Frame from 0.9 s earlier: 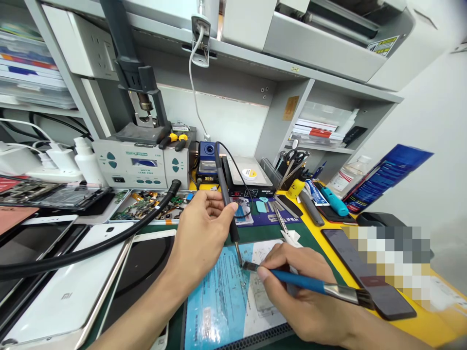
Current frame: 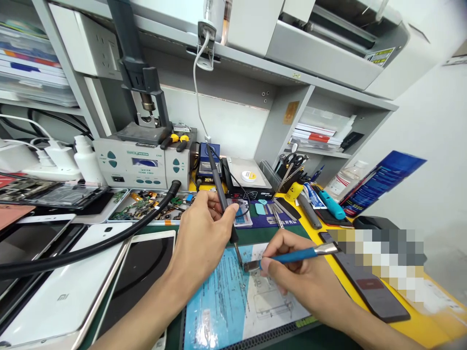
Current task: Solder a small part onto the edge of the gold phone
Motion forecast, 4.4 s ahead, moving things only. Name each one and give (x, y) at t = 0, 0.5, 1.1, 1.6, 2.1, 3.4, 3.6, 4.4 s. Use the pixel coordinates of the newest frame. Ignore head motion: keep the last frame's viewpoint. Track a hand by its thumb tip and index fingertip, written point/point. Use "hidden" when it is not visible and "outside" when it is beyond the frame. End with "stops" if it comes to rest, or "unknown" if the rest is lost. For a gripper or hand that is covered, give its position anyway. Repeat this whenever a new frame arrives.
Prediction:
black soldering iron: (224, 202) (224, 202) (225, 205) (224, 204) (219, 205) stops
blue double-ended brush: (292, 257) (305, 266) (270, 231) (244, 227) (254, 226) (255, 232) (258, 231) (254, 232)
right hand: (261, 258)/(269, 264) (278, 282)/(273, 284) (254, 247)/(264, 252) (239, 243)/(240, 248) (241, 239)/(253, 247) (244, 232)/(258, 250) (248, 232)/(260, 247) (244, 232)/(257, 248)

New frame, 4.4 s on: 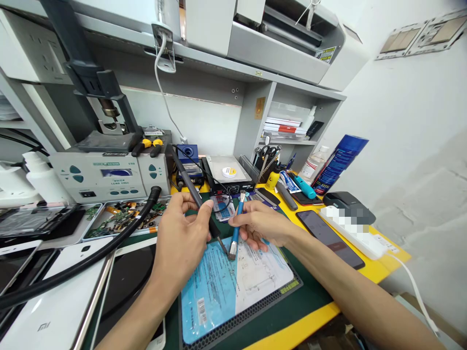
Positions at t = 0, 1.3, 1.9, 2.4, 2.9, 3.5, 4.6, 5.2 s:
blue double-ended brush: (238, 222) (238, 221) (246, 223) (242, 224) (243, 223) (248, 217) (241, 226) (247, 219)
right hand: (229, 224)/(242, 235) (226, 220)/(241, 233) (234, 215)/(238, 228) (230, 216)/(242, 241) (232, 215)/(240, 231) (238, 211)/(243, 223) (230, 216)/(237, 232) (240, 211)/(243, 220)

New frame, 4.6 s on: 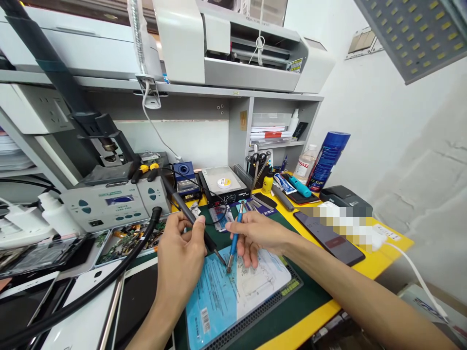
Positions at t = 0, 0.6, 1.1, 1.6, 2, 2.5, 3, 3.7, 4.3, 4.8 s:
black soldering iron: (193, 221) (193, 222) (192, 221) (192, 221) (191, 222) (188, 221) (189, 223) (183, 229) (184, 233) (182, 233)
blue double-ended brush: (236, 234) (241, 227) (242, 229) (274, 267) (279, 296) (267, 318) (255, 315) (246, 313) (243, 319) (245, 317)
left hand: (206, 215)/(197, 222) (206, 216)/(197, 223) (204, 215)/(199, 221) (203, 216)/(199, 222) (203, 214)/(198, 222) (201, 217)/(198, 223) (202, 218)/(194, 227) (197, 223)/(186, 229) (196, 223)/(185, 230) (196, 224)/(183, 233)
right hand: (225, 226)/(233, 241) (233, 221)/(237, 229) (239, 231)/(239, 234) (261, 274)/(247, 266) (292, 302)/(255, 283) (263, 327)/(265, 311) (244, 299)/(246, 293) (236, 305)/(244, 298) (234, 313)/(241, 302) (234, 317)/(243, 304)

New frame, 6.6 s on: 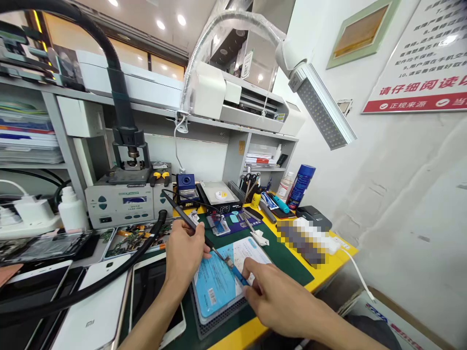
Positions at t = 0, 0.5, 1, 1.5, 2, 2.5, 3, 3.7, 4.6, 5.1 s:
blue double-ended brush: (244, 284) (254, 277) (264, 283) (265, 278) (258, 282) (262, 280) (250, 286) (242, 285) (240, 283) (238, 286)
left hand: (205, 221)/(197, 226) (204, 220)/(202, 225) (205, 218)/(204, 222) (212, 221)/(207, 217) (210, 222)/(207, 217) (212, 220)/(206, 216) (210, 222)/(204, 217) (209, 225)/(203, 223) stops
right hand: (248, 289)/(246, 286) (254, 278)/(250, 277) (259, 284)/(256, 272) (259, 262)/(262, 273) (252, 284)/(247, 273) (255, 266)/(249, 270) (242, 269)/(243, 273) (239, 279)/(238, 275) (240, 284)/(234, 273) (240, 295)/(232, 282)

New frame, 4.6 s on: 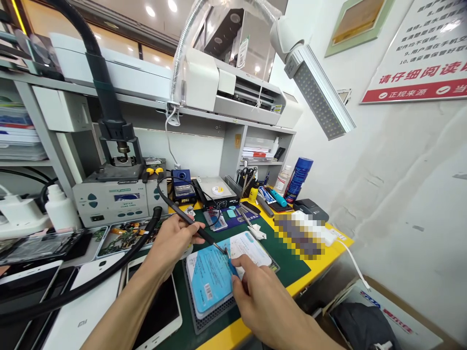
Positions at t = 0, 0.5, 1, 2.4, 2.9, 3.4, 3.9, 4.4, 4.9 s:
blue double-ended brush: (236, 277) (235, 280) (242, 276) (238, 288) (239, 281) stops
right hand: (236, 278)/(230, 267) (236, 289)/(229, 277) (238, 274)/(235, 260) (232, 275)/(224, 281) (235, 282)/(229, 291) (237, 285)/(231, 290) (233, 284)/(230, 290) (234, 283)/(231, 289) (239, 282)/(234, 288)

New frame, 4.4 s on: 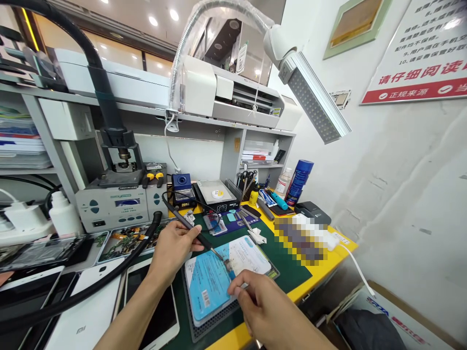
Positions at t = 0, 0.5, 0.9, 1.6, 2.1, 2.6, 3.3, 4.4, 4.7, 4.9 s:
black soldering iron: (193, 230) (194, 230) (196, 229) (199, 226) (199, 225) (199, 224) (199, 223) (211, 220) (209, 221) (208, 223)
blue double-ended brush: (238, 287) (239, 288) (239, 288) (245, 292) (248, 293) (248, 291) (239, 297) (254, 291) (250, 292) (247, 292)
left hand: (200, 223)/(195, 231) (201, 221)/(197, 227) (202, 221)/(198, 225) (205, 221)/(200, 222) (207, 221)/(202, 221) (207, 219)/(201, 219) (210, 219)/(205, 220) (218, 218)/(218, 225) (216, 219)/(215, 223) (214, 220)/(212, 222)
right hand: (231, 290)/(229, 297) (236, 289)/(232, 295) (236, 287)/(232, 296) (244, 283)/(234, 291) (241, 281)/(236, 292) (240, 282)/(234, 291) (234, 288)/(225, 292) (237, 270)/(248, 285) (236, 275)/(243, 283) (234, 276)/(241, 284)

